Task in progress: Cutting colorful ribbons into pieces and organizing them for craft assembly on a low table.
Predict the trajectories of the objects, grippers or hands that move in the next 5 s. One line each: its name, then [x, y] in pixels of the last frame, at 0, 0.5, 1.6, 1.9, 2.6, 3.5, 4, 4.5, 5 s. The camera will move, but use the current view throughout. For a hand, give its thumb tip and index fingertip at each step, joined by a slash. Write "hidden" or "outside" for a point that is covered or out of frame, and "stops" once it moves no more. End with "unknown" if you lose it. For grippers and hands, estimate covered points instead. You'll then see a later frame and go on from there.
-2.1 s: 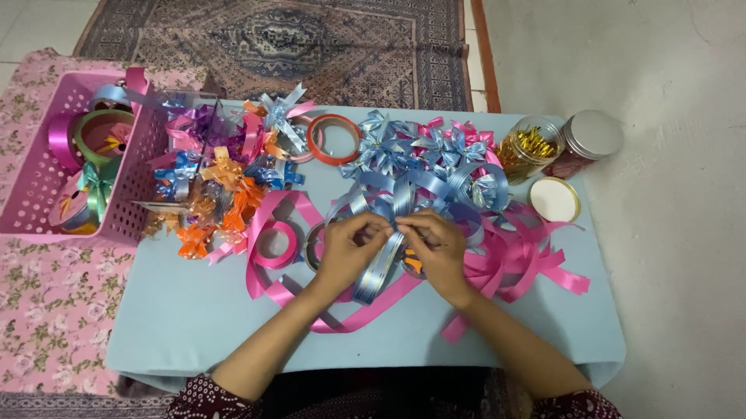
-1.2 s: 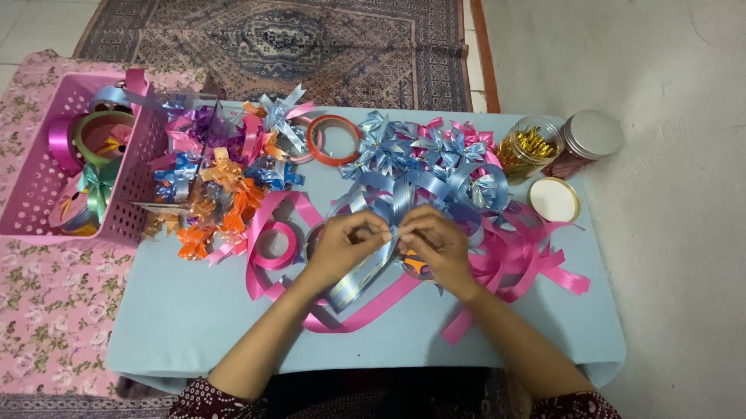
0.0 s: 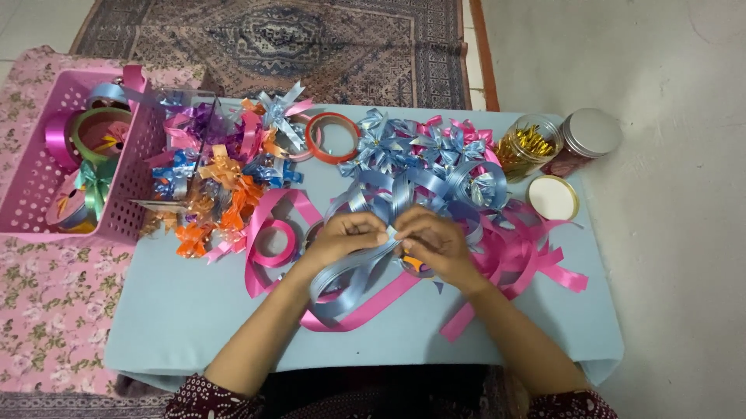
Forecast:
light blue striped ribbon piece: [366, 258] [367, 261] [378, 264] [378, 264] [391, 237] [388, 238] [388, 234] [369, 248] [366, 245]
right hand: [402, 240]/[396, 236] [402, 240]/[397, 241] [398, 230]/[399, 227] [397, 231]/[399, 223] [402, 228]/[403, 224] [400, 234]/[395, 231] [400, 227]/[394, 222] [403, 259]/[403, 255] [421, 265]/[414, 258]

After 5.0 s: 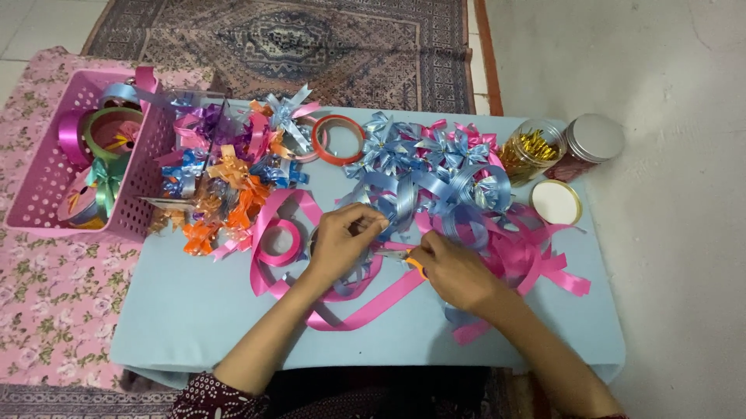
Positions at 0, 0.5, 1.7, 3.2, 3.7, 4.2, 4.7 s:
orange-handled scissors: [411, 262] [406, 258] [402, 248] stops
right hand: [424, 266]/[418, 259] [417, 257]/[402, 252] [400, 270]/[398, 231] [401, 269]/[396, 231] [402, 277]/[398, 234] [403, 272]/[403, 229] [404, 270]/[402, 233]

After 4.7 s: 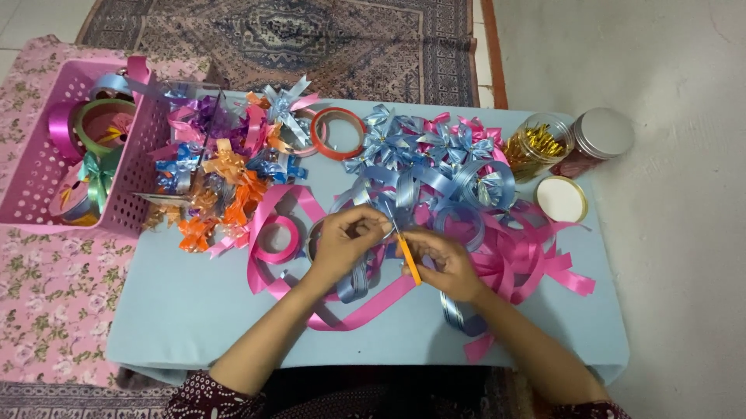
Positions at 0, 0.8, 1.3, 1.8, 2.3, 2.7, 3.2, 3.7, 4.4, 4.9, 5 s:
light blue striped ribbon piece: [373, 248] [356, 224] [395, 229] [392, 239] [389, 235] [408, 221] [412, 221] [394, 210] [394, 208] [378, 203] [380, 202]
orange-handled scissors: [407, 251] [404, 283] stops
left hand: [389, 231]/[389, 228] [351, 197]/[353, 197] [391, 233]/[380, 226] [392, 253]/[397, 227] [382, 245]/[392, 234] [351, 222]/[380, 188] [401, 257]/[405, 229] [389, 236]/[383, 223] [390, 236]/[377, 223] [373, 215]/[367, 215] [377, 217]/[371, 218]
right hand: [405, 271]/[402, 233] [416, 285]/[387, 275] [409, 247]/[403, 224] [418, 229]/[414, 225] [409, 239]/[405, 235] [407, 246]/[411, 227] [403, 250]/[409, 239] [407, 236]/[418, 241] [439, 207]/[441, 203] [410, 232]/[420, 232] [407, 236]/[418, 236]

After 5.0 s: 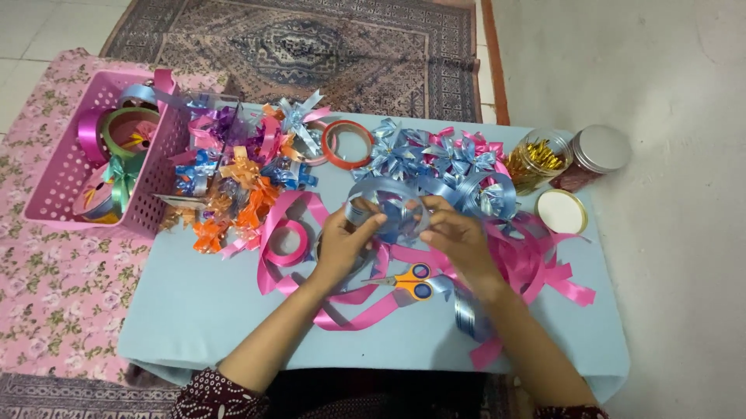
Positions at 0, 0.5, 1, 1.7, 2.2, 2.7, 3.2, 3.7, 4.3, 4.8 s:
light blue striped ribbon piece: [388, 204] [389, 213] [384, 211] [390, 214] [391, 213] [392, 213] [395, 212] [404, 222] [403, 234] [406, 242]
left hand: [385, 218]/[379, 219] [405, 246]/[396, 228] [393, 235]/[390, 224] [397, 246]/[399, 235] [394, 227]/[393, 244] [397, 237]/[394, 234] [403, 242]/[400, 228] [403, 255]/[403, 249] stops
right hand: [414, 236]/[424, 236] [406, 236]/[412, 232] [409, 233]/[413, 216] [405, 241]/[412, 208] [407, 237]/[415, 208] [407, 239]/[417, 207] [410, 235]/[420, 206] [420, 223]/[418, 195] [412, 236]/[407, 220] [419, 239]/[409, 219]

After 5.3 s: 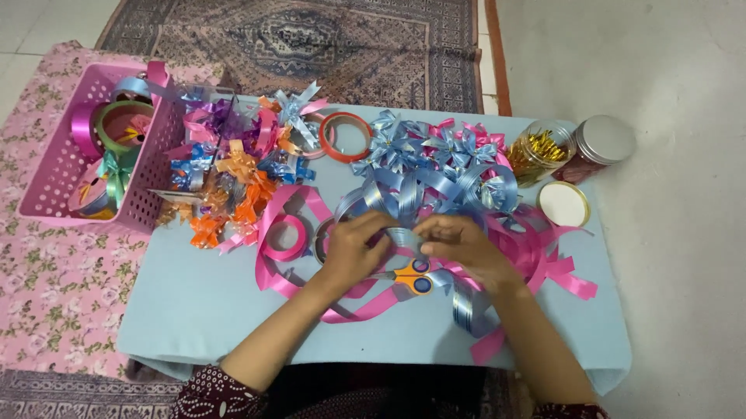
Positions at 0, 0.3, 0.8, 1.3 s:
left hand: [384, 237]/[399, 228] [390, 239]/[401, 233] [390, 249]/[405, 241] [396, 255]/[405, 246]
right hand: [422, 255]/[416, 235] [429, 237]/[425, 244] [416, 251]/[415, 251] [407, 245]/[407, 238]

